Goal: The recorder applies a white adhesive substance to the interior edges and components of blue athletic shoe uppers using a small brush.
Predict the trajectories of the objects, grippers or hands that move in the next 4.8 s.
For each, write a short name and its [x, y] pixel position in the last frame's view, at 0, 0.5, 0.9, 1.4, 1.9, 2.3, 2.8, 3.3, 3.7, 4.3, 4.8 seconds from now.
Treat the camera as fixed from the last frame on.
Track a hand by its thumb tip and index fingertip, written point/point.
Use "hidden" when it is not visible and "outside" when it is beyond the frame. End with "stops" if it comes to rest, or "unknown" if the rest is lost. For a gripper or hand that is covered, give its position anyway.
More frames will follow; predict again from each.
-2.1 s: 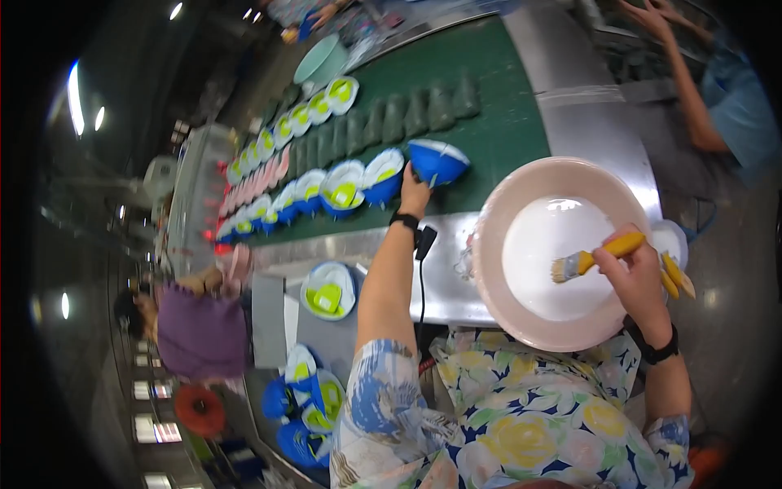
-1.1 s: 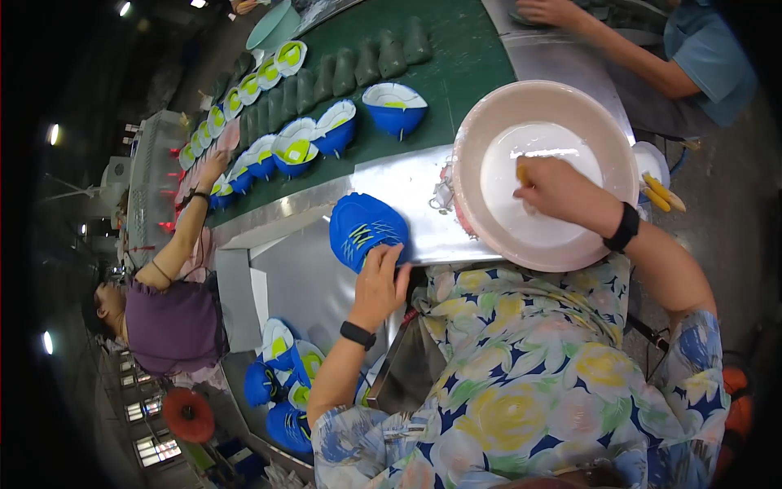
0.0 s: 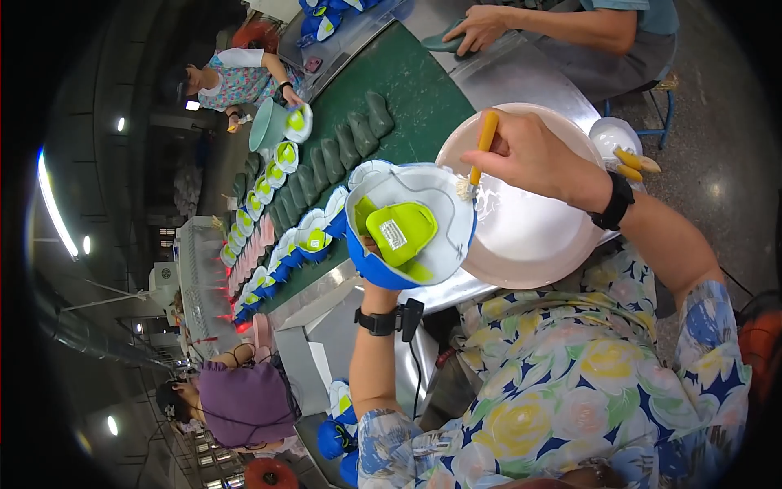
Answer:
yellow-handled glue brush: [481, 149] [484, 185] [477, 202] [493, 187] [497, 178] [524, 155] [557, 193] [552, 205] [549, 211] [552, 190] [544, 168]
blue shoe upper: [409, 224] [404, 208] [455, 255] [452, 249] [450, 243] [397, 189] [391, 172] stops
blue shoe upper: hidden hidden hidden hidden hidden hidden hidden [398, 411] [397, 287] [373, 291] [404, 280]
left hand: [374, 232]/[383, 206] [386, 226]/[363, 211] [430, 234]/[449, 218] unknown
right hand: [472, 164]/[489, 152] [476, 184]/[486, 183] [475, 216]/[475, 193] [493, 194]/[498, 180] [498, 201]/[500, 182] [518, 155]/[530, 153] [562, 180]/[562, 174] [553, 191]/[556, 186] [550, 200]/[553, 195] [551, 182]/[556, 176] [540, 165]/[548, 159]

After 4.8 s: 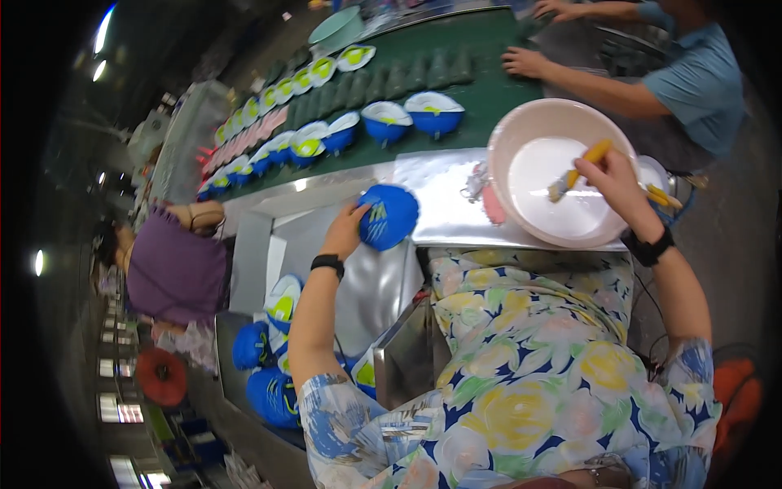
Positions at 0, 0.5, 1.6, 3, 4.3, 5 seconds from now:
yellow-handled glue brush: [579, 170] [545, 190] [583, 135] [554, 125] [632, 170] [620, 196]
blue shoe upper: [386, 216] [395, 244] [488, 143] [503, 181] [467, 110] [465, 104]
left hand: [355, 226]/[369, 208] [380, 249]/[401, 240] [493, 162]/[490, 135] [488, 151]/[504, 146] [457, 113]/[457, 108] [345, 182]/[321, 168]
right hand: [578, 164]/[584, 165] [541, 204]/[546, 192] [585, 126]/[592, 134] [551, 122]/[559, 125] [634, 168]/[638, 171] [626, 190]/[628, 187]

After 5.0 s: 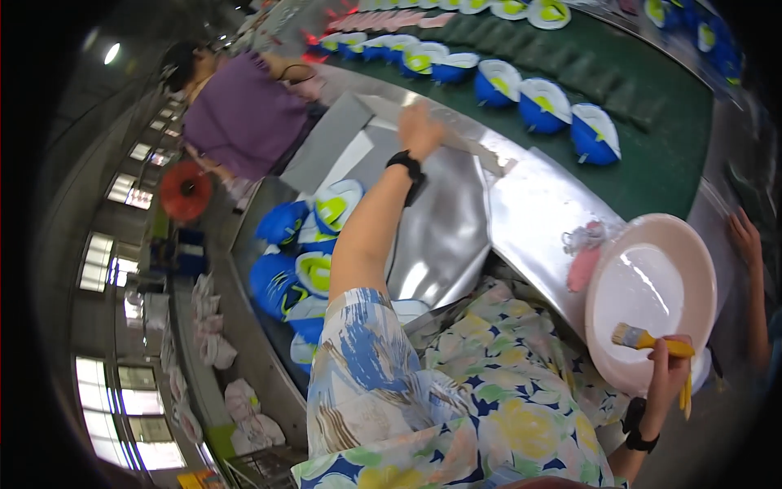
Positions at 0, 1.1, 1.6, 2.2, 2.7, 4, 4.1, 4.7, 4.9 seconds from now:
yellow-handled glue brush: [650, 341] [639, 293] [688, 310] [702, 311] [679, 315] [685, 324] [691, 324] [694, 305] [686, 326]
blue shoe upper: hidden [505, 234] [564, 233] [648, 259] [662, 240] [639, 321] [638, 318] [634, 272] [620, 173]
left hand: [440, 122]/[424, 95] [464, 217]/[476, 194] [530, 203]/[543, 177] [611, 220]/[620, 194] [611, 197]/[615, 164] [619, 240]/[629, 246] [619, 240]/[627, 243] [610, 198]/[621, 189] [585, 156]/[588, 145]
right hand: [658, 342]/[662, 341] [636, 296]/[643, 297] [684, 311]/[690, 312] [703, 310]/[702, 311] [683, 313]/[676, 315] [672, 330]/[678, 327] [679, 331]/[686, 328] [694, 307]/[700, 309] [689, 327]/[690, 328]

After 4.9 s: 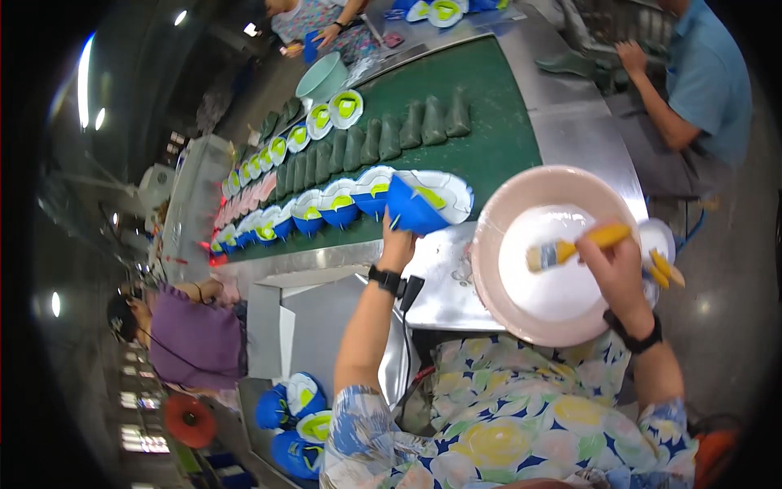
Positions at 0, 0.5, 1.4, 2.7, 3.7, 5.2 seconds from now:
yellow-handled glue brush: [577, 247] [597, 268] [581, 268] [574, 281] [564, 283] [574, 224]
blue shoe upper: [428, 202] [389, 197] stops
blue shoe upper: hidden hidden [287, 374] [286, 293] [286, 293] hidden
blue shoe upper: hidden hidden hidden [397, 460] [374, 390] [490, 228]
left hand: [408, 209]/[407, 197] [355, 248]/[331, 236] [277, 378]/[293, 368] [354, 441]/[378, 438] [369, 399]/[364, 386] [452, 236]/[435, 200]
right hand: [580, 245]/[585, 242] [611, 252]/[610, 254] [594, 254]/[594, 254] [583, 271]/[583, 268] [569, 279]/[571, 276] [570, 222]/[580, 222]

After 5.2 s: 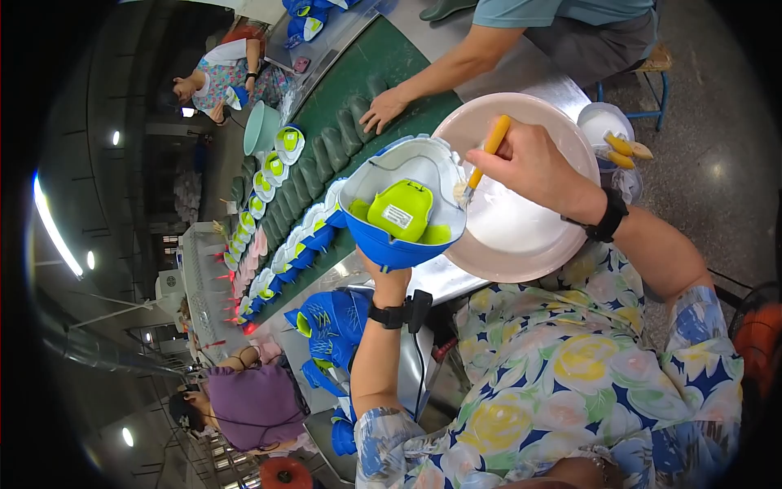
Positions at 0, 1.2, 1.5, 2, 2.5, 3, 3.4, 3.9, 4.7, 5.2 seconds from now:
yellow-handled glue brush: [483, 160] [449, 212] [481, 181] [438, 178] [506, 187] [522, 183] [520, 199] [485, 197] [448, 162] [488, 173]
blue shoe upper: [403, 204] [440, 259] [444, 259] [428, 249] [353, 185] [339, 206] stops
blue shoe upper: hidden hidden hidden hidden [350, 314] [346, 327] [278, 317] [410, 264] [419, 243] [406, 204]
left hand: [385, 224]/[361, 199] [407, 238]/[434, 219] [404, 234]/[424, 214] [386, 234]/[397, 209] [362, 198]/[353, 190] [356, 318]/[337, 308] [281, 326]/[266, 317] [390, 278]/[388, 252] [388, 235]/[390, 206] [395, 213]/[369, 195]
right hand: [473, 161]/[491, 153] [453, 224]/[455, 209] [476, 195]/[482, 182] [436, 183]/[447, 162] [507, 179]/[516, 174] [522, 169]/[530, 166] [519, 191]/[528, 188] [483, 205]/[490, 193] [453, 177]/[459, 156] [481, 169]/[498, 169]

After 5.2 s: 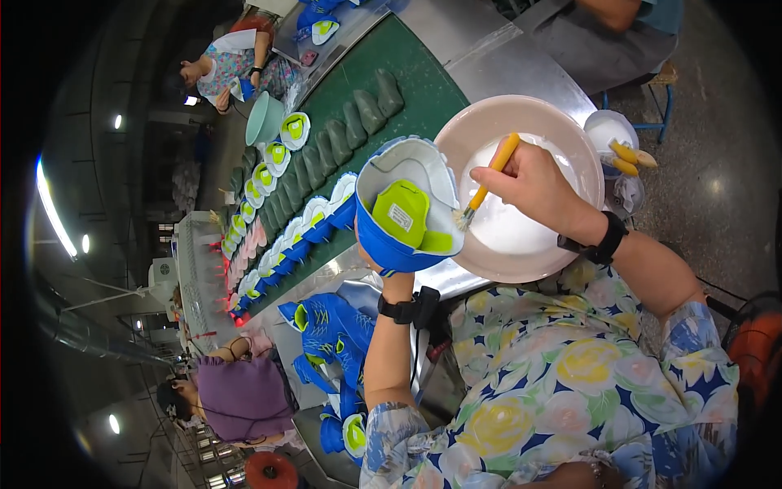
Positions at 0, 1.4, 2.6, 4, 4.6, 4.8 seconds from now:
yellow-handled glue brush: [486, 180] [486, 172] [537, 180] [521, 176] [477, 154] [506, 139]
blue shoe upper: [407, 205] [449, 244] [359, 183] stops
blue shoe upper: hidden hidden hidden [429, 279] [445, 242] [437, 216]
left hand: [396, 213]/[372, 195] [401, 224]/[420, 205] [362, 225]/[349, 217] [435, 285]/[429, 258] [418, 229]/[418, 205] [409, 215]/[407, 191]
right hand: [480, 176]/[496, 177] [493, 193]/[496, 179] [536, 172]/[543, 169] [520, 188]/[525, 175] [486, 166]/[486, 147] [499, 150]/[511, 134]

